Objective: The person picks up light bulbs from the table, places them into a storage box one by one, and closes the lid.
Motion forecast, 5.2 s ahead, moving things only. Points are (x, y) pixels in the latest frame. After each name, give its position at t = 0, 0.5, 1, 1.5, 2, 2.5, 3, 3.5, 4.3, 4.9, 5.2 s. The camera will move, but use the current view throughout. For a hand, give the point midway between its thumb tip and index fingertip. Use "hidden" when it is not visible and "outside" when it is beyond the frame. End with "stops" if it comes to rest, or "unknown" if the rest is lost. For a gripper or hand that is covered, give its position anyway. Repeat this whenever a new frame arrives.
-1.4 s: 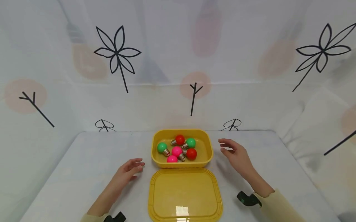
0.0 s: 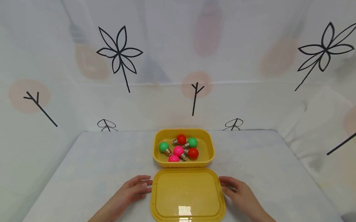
yellow plastic lid: (188, 194) (189, 194) (189, 191) (188, 189) (186, 188) (185, 185) (184, 182) (182, 176) (181, 175) (183, 173) (182, 172)
left hand: (154, 181) (155, 182) (154, 184) (155, 184) (154, 184) (153, 182) (152, 182) (151, 179) (150, 176) (152, 173) (152, 174)
right hand: (225, 184) (226, 187) (226, 182) (227, 181) (226, 185) (226, 184) (225, 181) (222, 181) (222, 179) (223, 176) (222, 179)

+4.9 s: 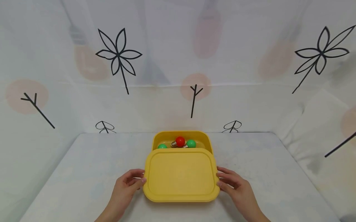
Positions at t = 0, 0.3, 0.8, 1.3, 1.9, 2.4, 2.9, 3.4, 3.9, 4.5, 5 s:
yellow plastic lid: (181, 175) (180, 174) (182, 170) (183, 165) (183, 158) (183, 152) (183, 149) stops
left hand: (150, 175) (150, 176) (155, 179) (160, 180) (163, 174) (164, 168) (164, 163) (164, 162) (164, 161) (160, 154) (158, 147)
right hand: (221, 178) (220, 181) (218, 183) (217, 180) (214, 173) (213, 167) (212, 164) (212, 162) (211, 161) (214, 157) (215, 150)

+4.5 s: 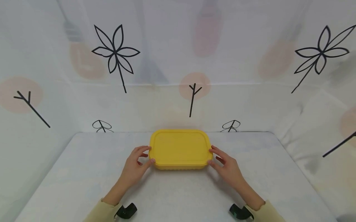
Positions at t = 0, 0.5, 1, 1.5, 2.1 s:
left hand: (158, 154) (156, 147) stops
right hand: (213, 157) (214, 149) (211, 147) stops

